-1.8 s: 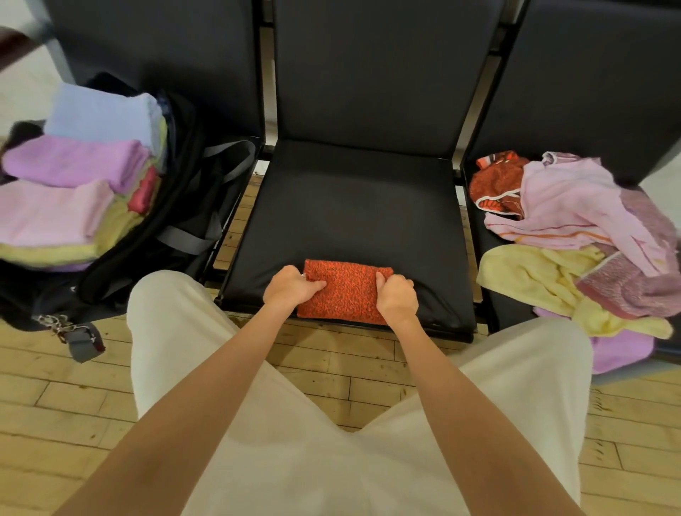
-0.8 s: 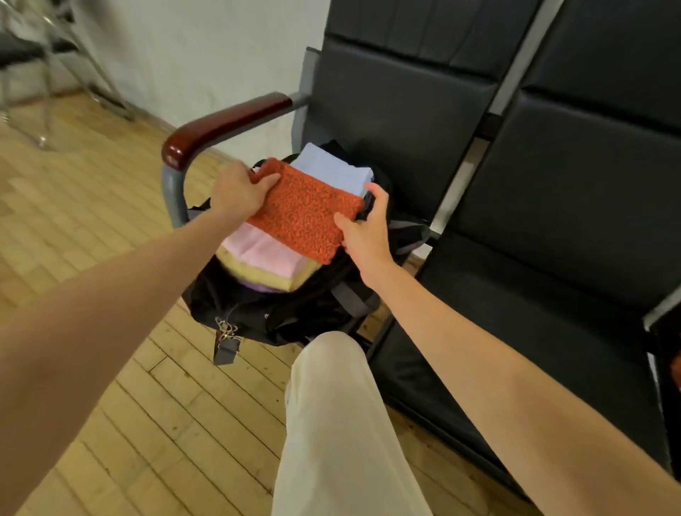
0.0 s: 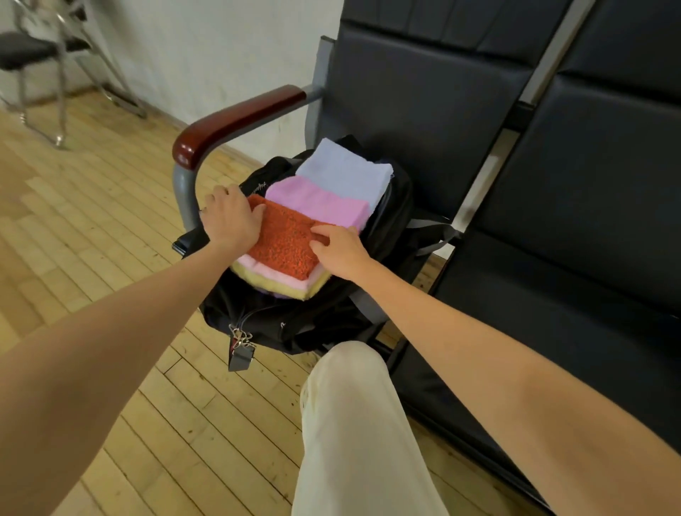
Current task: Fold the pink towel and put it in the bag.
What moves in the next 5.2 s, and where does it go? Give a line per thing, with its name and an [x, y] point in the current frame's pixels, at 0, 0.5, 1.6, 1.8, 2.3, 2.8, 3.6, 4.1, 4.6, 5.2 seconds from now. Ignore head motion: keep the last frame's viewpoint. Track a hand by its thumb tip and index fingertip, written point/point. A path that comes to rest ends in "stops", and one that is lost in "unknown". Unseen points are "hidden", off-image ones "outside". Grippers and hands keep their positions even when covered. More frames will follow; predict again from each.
folded orange towel: [283, 238] [263, 223] stops
light pink striped towel: outside outside outside outside outside outside outside outside [668, 452] outside
left hand: [260, 203]/[232, 197] [435, 265]/[421, 243] outside outside outside [510, 396]/[506, 383] [506, 378]/[503, 384] [460, 364]/[453, 342] [595, 434]/[588, 417] [594, 371]/[587, 377]
right hand: [314, 242]/[308, 234] [533, 334]/[531, 314] outside outside outside outside/[677, 496] [573, 488]/[579, 494] [615, 451]/[603, 417] [622, 412]/[599, 400] [647, 408]/[635, 403]

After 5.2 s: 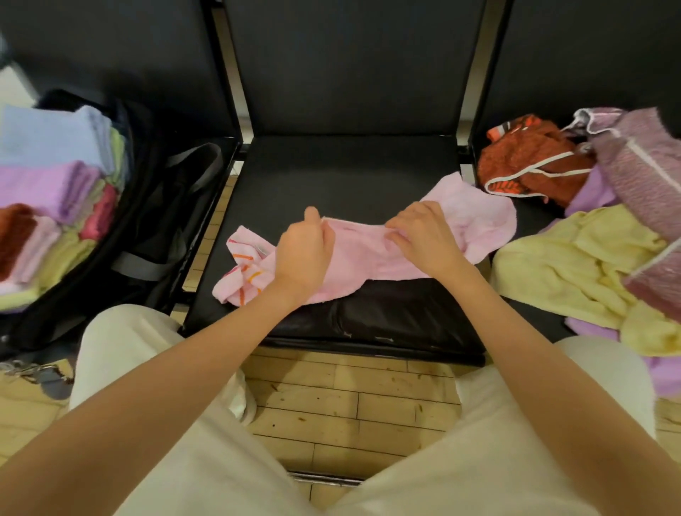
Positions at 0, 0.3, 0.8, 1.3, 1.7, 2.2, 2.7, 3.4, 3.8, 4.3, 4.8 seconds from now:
light pink striped towel: [367, 251] [333, 248] [335, 243] [338, 259] [338, 265] [341, 269] [327, 270] [305, 234] [234, 158] [286, 223] [323, 81]
left hand: [321, 220]/[318, 229] [259, 193]/[260, 207] [228, 97]/[245, 102] [253, 183]/[260, 188] [250, 208]/[259, 214] [241, 226]/[249, 229] [236, 229]/[243, 235] [117, 117]/[129, 128] outside outside [138, 19]/[153, 13]
right hand: [391, 227]/[388, 228] [402, 235]/[399, 237] [403, 238]/[403, 236] [407, 275]/[403, 274] [402, 290]/[413, 283] [421, 265]/[420, 259] [376, 314]/[386, 318] [448, 199]/[449, 195] [494, 28]/[514, 20] [469, 62]/[481, 59] [508, 48]/[499, 31]

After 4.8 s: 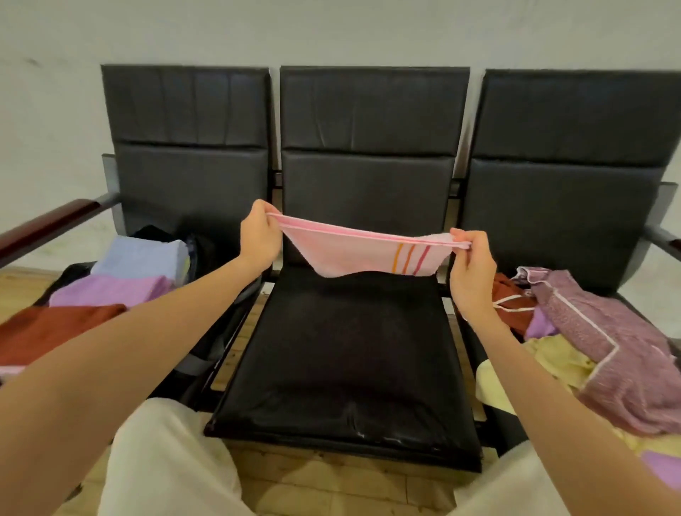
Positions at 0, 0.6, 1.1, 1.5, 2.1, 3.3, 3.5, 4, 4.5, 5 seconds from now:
light pink striped towel: [364, 250] [346, 353] [341, 358] [340, 353] [351, 371] [315, 376] [311, 373] [322, 368] [332, 364] [341, 376]
left hand: [268, 214]/[274, 211] [249, 389]/[251, 388] [364, 442]/[363, 414] [399, 421]/[398, 418] [403, 438]/[394, 433] [273, 407]/[260, 414] [264, 414]/[251, 412] [281, 433]/[293, 416] [295, 434]/[294, 422] [317, 362]/[316, 369]
right hand: [462, 244]/[457, 236] [414, 414]/[413, 406] [410, 422]/[407, 417] [429, 360]/[425, 356] [440, 338]/[446, 331] [323, 310]/[325, 312] [323, 324]/[320, 327] [338, 468]/[334, 434] [347, 418]/[353, 417] [376, 364]/[382, 366]

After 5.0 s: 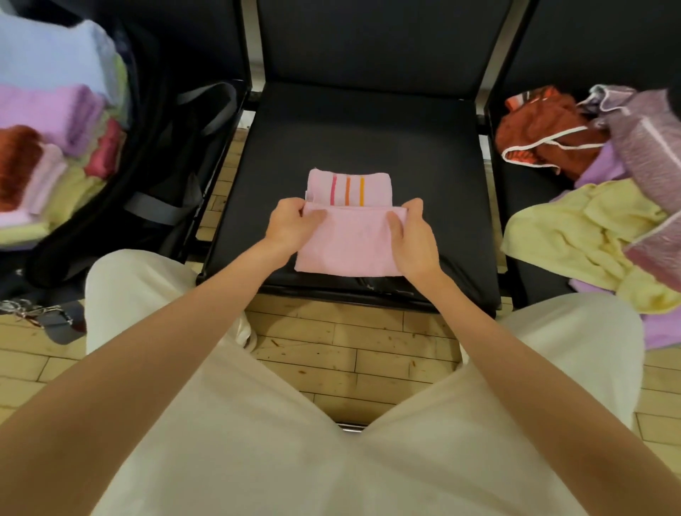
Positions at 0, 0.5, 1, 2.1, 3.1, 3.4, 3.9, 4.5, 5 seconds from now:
light pink striped towel: [349, 226] [348, 224] [350, 221] [353, 222] [64, 61] [17, 68] [50, 100] [37, 97] [37, 97]
dusty pink patterned towel with white trim: [654, 170] [654, 170] [654, 170] [654, 170] [654, 170] [654, 170] [654, 170] [654, 170] outside
left hand: [319, 209]/[318, 216] [318, 223]/[308, 200] [314, 261]/[322, 252] [324, 223]/[304, 222] outside outside outside [335, 143]/[325, 113] [535, 201]/[538, 177]
right hand: [393, 212]/[401, 214] [388, 233]/[394, 214] [387, 265]/[374, 242] [373, 227]/[395, 228] [85, 91]/[57, 55] [40, 88]/[9, 56] [81, 106]/[76, 100] [457, 194]/[461, 177] [671, 219]/outside

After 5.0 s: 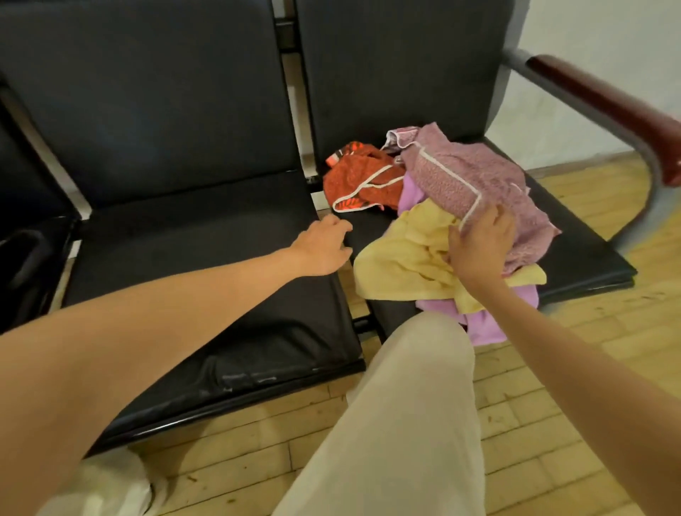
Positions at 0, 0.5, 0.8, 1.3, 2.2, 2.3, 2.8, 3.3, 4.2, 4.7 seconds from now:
dusty pink patterned towel with white trim: [479, 191] [503, 188] [517, 192] [453, 200] [177, 370] [170, 368] [192, 345] [218, 329] [198, 324] [199, 326]
left hand: [350, 247]/[349, 224] [410, 194]/[415, 183] [415, 211]/[435, 187] [325, 210]/[325, 215] [126, 385]/[115, 401] [121, 395]/[104, 412] [180, 295]/[179, 268] [195, 256]/[201, 253] [218, 270]/[201, 251] [206, 288]/[194, 277]
right hand: [456, 227]/[493, 204] [471, 209]/[461, 216] [474, 208]/[463, 218] [421, 208]/[416, 220] [235, 319]/[233, 318] [248, 316]/[242, 312] [257, 305]/[256, 304] [233, 297]/[234, 297] [229, 270]/[227, 261] [231, 271]/[234, 263]

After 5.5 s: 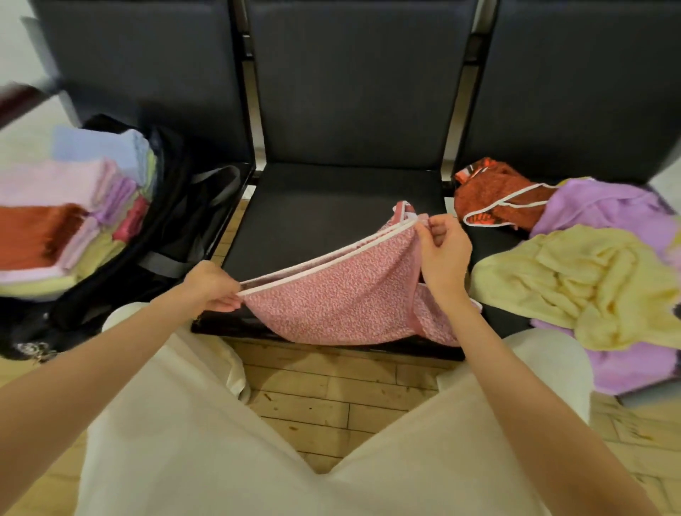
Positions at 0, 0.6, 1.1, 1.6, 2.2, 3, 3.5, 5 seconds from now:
dusty pink patterned towel with white trim: [351, 289] [314, 197] [315, 224] [346, 101] [312, 266] [308, 268] [313, 274] [289, 282]
left hand: [236, 291]/[236, 293] [127, 47]/[148, 46] [141, 70]/[151, 93] [188, 41]/[206, 40] [212, 298]/[213, 296] [377, 319]/[371, 311] [368, 322]/[369, 322] [248, 320]/[255, 305]
right hand: [422, 222]/[424, 226] [512, 68]/[502, 79] [483, 95]/[477, 106] [498, 57]/[496, 52] [383, 302]/[386, 302] [402, 284]/[398, 283] [417, 249]/[430, 239] [296, 282]/[297, 280]

